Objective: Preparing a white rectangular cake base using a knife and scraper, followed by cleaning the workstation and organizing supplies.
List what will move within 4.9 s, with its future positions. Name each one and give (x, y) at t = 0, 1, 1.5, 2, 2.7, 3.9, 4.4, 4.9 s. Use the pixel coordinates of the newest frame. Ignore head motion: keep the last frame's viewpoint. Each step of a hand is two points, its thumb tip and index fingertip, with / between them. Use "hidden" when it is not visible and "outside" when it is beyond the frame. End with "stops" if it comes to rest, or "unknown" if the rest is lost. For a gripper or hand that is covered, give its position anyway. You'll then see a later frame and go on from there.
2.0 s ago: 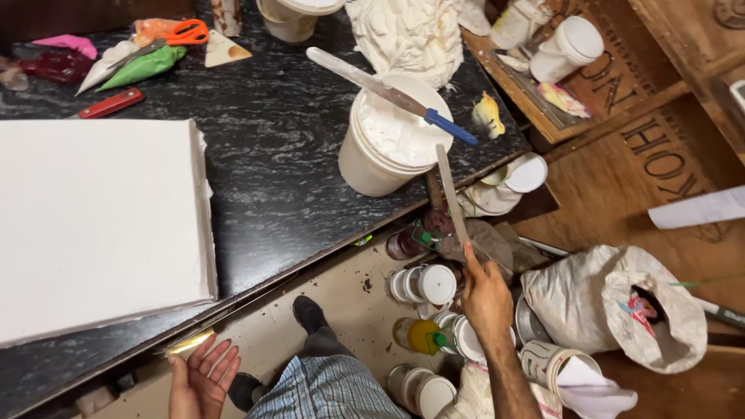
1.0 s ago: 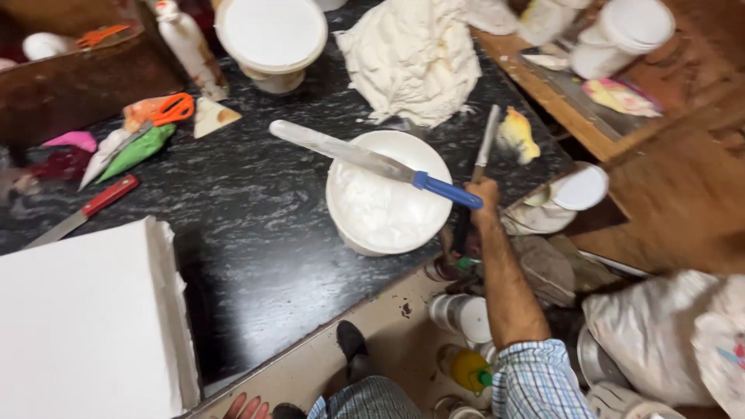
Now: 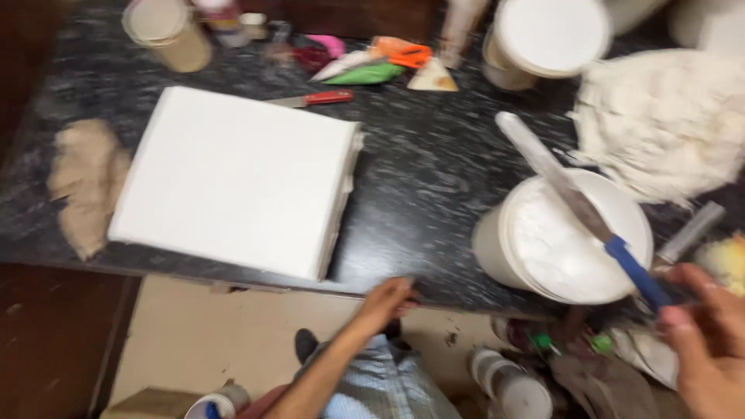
triangular plastic scraper: (433, 77) (453, 50) hidden hidden (133, 323) (174, 337) (156, 359) (420, 321)
beige cleaning cloth: (88, 184) (88, 184) (88, 184) (126, 214) (119, 314) (139, 320) (146, 339) (101, 226)
white rectangular frosted cake: (239, 180) (239, 180) (239, 180) (239, 180) (239, 180) (239, 180) (239, 180) (254, 178)
right hand: (658, 307)/(679, 275) (431, 59)/(469, 43) unknown

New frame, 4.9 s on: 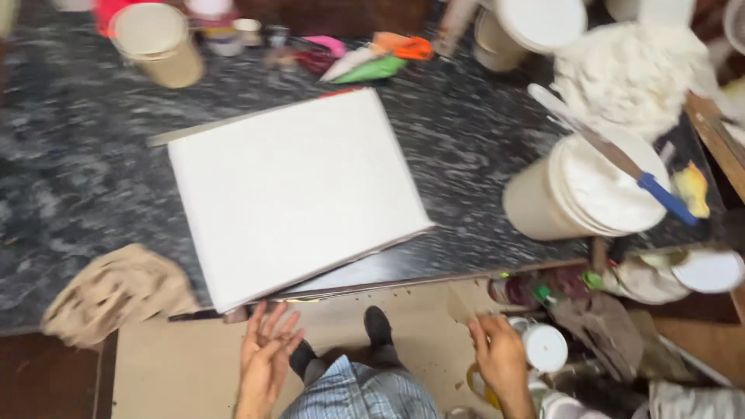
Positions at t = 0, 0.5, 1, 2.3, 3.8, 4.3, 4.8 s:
triangular plastic scraper: (468, 304) (461, 169) (413, 118) (432, 268) (404, 148) (394, 234) (424, 309)
white rectangular frosted cake: (297, 198) (337, 165) (334, 161) (337, 166) (348, 165) (359, 178) (365, 190)
left hand: (276, 335)/(257, 302) (278, 288)/(258, 256) (253, 283)/(244, 252) (275, 289)/(259, 256) (282, 327)/(278, 289) (311, 332)/(295, 287) (329, 331)/(310, 288)
right hand: (472, 324)/(473, 328) (472, 190)/(465, 184) (422, 139)/(424, 128) (459, 284)/(456, 267) (413, 169)/(414, 158) (410, 257)/(410, 240) (450, 324)/(447, 307)

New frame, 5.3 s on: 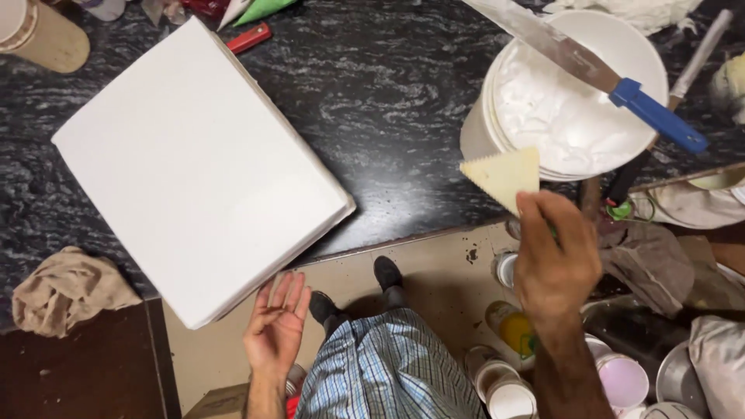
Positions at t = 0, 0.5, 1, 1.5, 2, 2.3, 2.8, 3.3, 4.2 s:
triangular plastic scraper: (508, 177) (377, 109) (332, 105) (308, 210) (369, 258) (508, 155) (396, 135) (304, 62) (288, 235)
white rectangular frosted cake: (200, 172) (213, 160) (211, 157) (201, 159) (186, 157) (196, 149) (216, 153) (211, 162) (197, 162)
left hand: (281, 314)/(276, 275) (224, 294)/(223, 256) (248, 285)/(240, 237) (259, 292)/(243, 242) (263, 287)/(245, 250) (291, 279)/(280, 235) (206, 299)/(211, 279) (206, 309)/(196, 268) (246, 299)/(221, 257)
right hand: (527, 208)/(522, 194) (395, 141)/(395, 127) (344, 130)/(344, 114) (330, 243)/(328, 222) (402, 286)/(398, 272) (523, 196)/(522, 186) (422, 164)/(421, 153) (320, 92)/(319, 76) (316, 261)/(309, 242)

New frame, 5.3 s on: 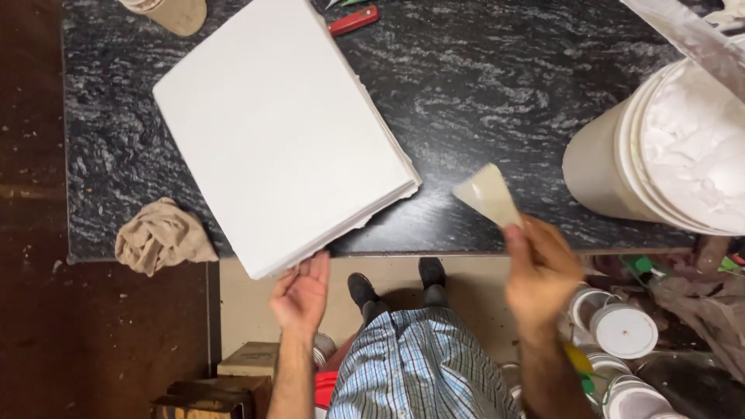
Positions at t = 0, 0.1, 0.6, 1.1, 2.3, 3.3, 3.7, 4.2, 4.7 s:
triangular plastic scraper: (489, 194) (462, 154) (380, 72) (654, 128) (393, 70) stops
white rectangular frosted cake: (285, 134) (284, 132) (278, 144) (255, 132) (284, 135) (282, 121) (281, 131) (297, 121) (305, 127)
left hand: (298, 271)/(301, 248) (274, 271)/(279, 253) (281, 273)/(289, 245) (301, 271)/(297, 236) (288, 284)/(293, 234) (277, 278)/(272, 244) (295, 294)/(297, 253) (282, 282)/(281, 237) (300, 288)/(299, 241)
right hand: (513, 226)/(516, 215) (486, 200)/(488, 187) (422, 145)/(426, 126) (641, 236)/(644, 212) (415, 137)/(391, 135) outside (606, 237)/(636, 221) (449, 64)/(408, 67) (377, 194)/(369, 195)

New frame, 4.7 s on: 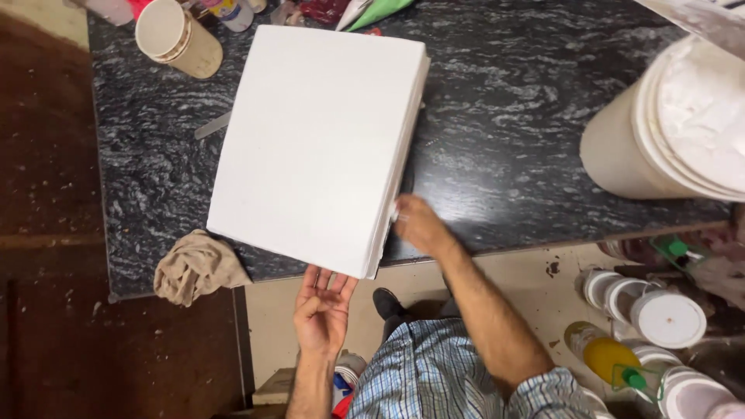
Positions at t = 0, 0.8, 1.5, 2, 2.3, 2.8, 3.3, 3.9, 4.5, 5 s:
white rectangular frosted cake: (318, 148) (309, 147) (321, 153) (310, 152) (308, 151) (322, 163) (320, 162) (318, 158) (311, 171) (320, 171)
left hand: (328, 300)/(322, 256) (304, 290)/(292, 259) (353, 288)/(349, 240) (367, 285)/(363, 239) (350, 292)/(341, 251) (351, 317)/(332, 277) (337, 312)/(325, 269) (360, 304)/(348, 260) (375, 301)/(367, 264) (349, 299)/(331, 259)
right hand: (391, 204)/(383, 206) outside (465, 101)/(435, 108) (420, 277)/(413, 253) outside (581, 213)/(598, 200) (430, 77)/(412, 79) (397, 255)/(393, 252) outside (703, 231)/outside

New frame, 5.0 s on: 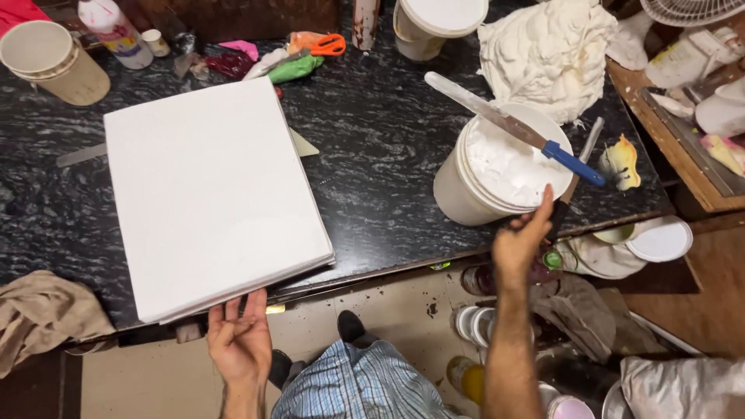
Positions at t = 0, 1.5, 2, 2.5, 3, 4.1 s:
black-handled palette knife: (575, 177) (575, 177) (575, 177) (575, 177) (564, 165) (408, 320)
beige cleaning cloth: (47, 317) (161, 383) (217, 363) (314, 324) (391, 187) (413, 274)
white rectangular frosted cake: (215, 200) (188, 174) stops
left hand: (242, 320)/(223, 282) (191, 372)/(153, 349) (220, 332)/(246, 324) (317, 305)/(322, 296) (415, 215)/(378, 186) (401, 253)/(397, 252)
right hand: (501, 237)/(541, 182) (196, 355)/(189, 347) (231, 376)/(249, 332) (319, 372)/(314, 335) (554, 204)/(563, 200) (410, 344)/(407, 360)

